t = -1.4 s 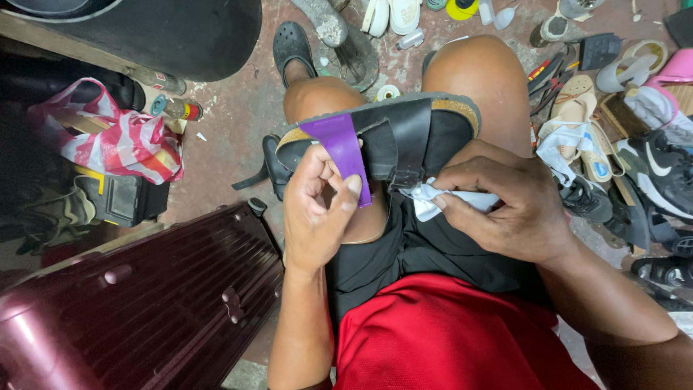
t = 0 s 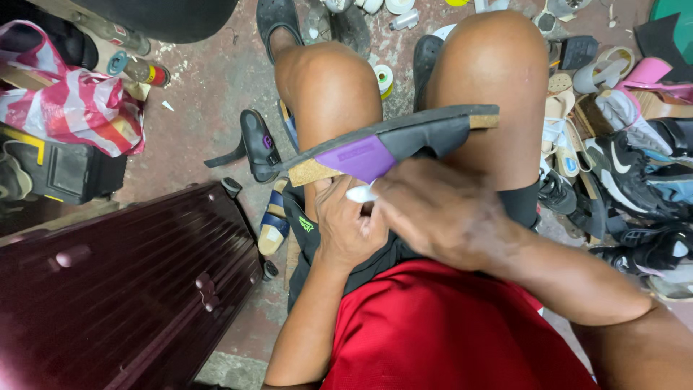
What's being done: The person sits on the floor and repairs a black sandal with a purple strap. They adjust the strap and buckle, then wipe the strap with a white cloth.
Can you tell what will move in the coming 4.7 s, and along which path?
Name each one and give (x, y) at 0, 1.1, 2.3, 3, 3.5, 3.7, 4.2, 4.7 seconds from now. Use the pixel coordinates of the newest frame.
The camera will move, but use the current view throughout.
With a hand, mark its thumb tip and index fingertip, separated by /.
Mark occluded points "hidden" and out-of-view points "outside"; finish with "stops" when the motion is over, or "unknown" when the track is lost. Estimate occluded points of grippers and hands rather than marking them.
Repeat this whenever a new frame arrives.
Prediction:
black sandal with purple strap: (384, 144) (387, 142) (383, 111) (393, 120) (367, 171) (397, 181) (435, 217) (422, 219)
white cloth: (363, 194) (370, 189) (457, 178) (462, 175) (507, 210) (510, 205) (465, 223) (421, 234)
left hand: (383, 197)/(378, 185) (383, 193)/(378, 170) (355, 129)/(355, 135) (384, 164)/(372, 116) (333, 199)/(357, 166) (363, 210)/(384, 189) (415, 253)/(422, 238) (411, 226)/(412, 227)
right hand: (391, 197)/(378, 174) (395, 203)/(388, 182) (468, 174)/(474, 164) (473, 172)/(475, 162) (549, 206)/(540, 198) (538, 208)/(541, 198) (463, 227)/(462, 213) (429, 234)/(430, 221)

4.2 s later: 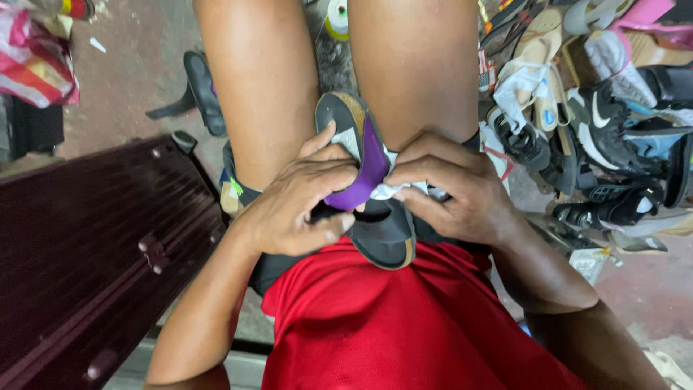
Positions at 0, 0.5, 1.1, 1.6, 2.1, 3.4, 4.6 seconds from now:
black sandal with purple strap: (366, 181) (353, 183) (347, 183) (346, 182) (348, 180) (346, 175) (350, 181)
white cloth: (398, 188) (348, 201) (353, 210) (376, 204) (336, 201) (343, 181) (362, 182)
left hand: (342, 221)/(352, 204) (336, 192)/(344, 192) (333, 189)/(331, 200) (333, 188)/(335, 203) (333, 185)/(337, 197) (336, 181)/(333, 199) (337, 181)/(336, 198)
right hand: (397, 192)/(394, 177) (358, 201)/(356, 187) (372, 202)/(347, 194) (388, 197)/(379, 186) (371, 211)/(347, 196) (363, 203)/(347, 192) (378, 189)/(363, 183)

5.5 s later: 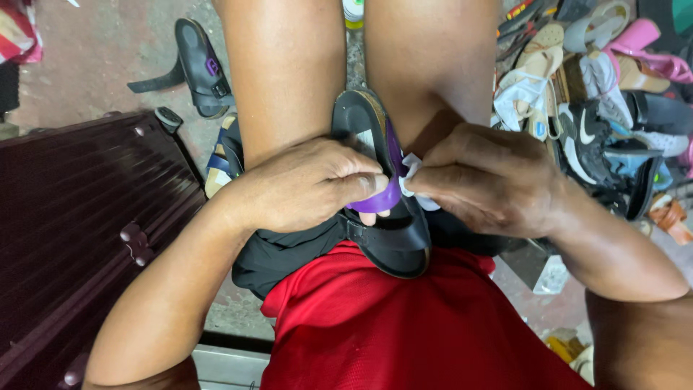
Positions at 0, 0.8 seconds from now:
black sandal with purple strap: (379, 184) (363, 185)
white cloth: (415, 182) (361, 200)
right hand: (425, 186)/(417, 179) (389, 212)/(372, 199)

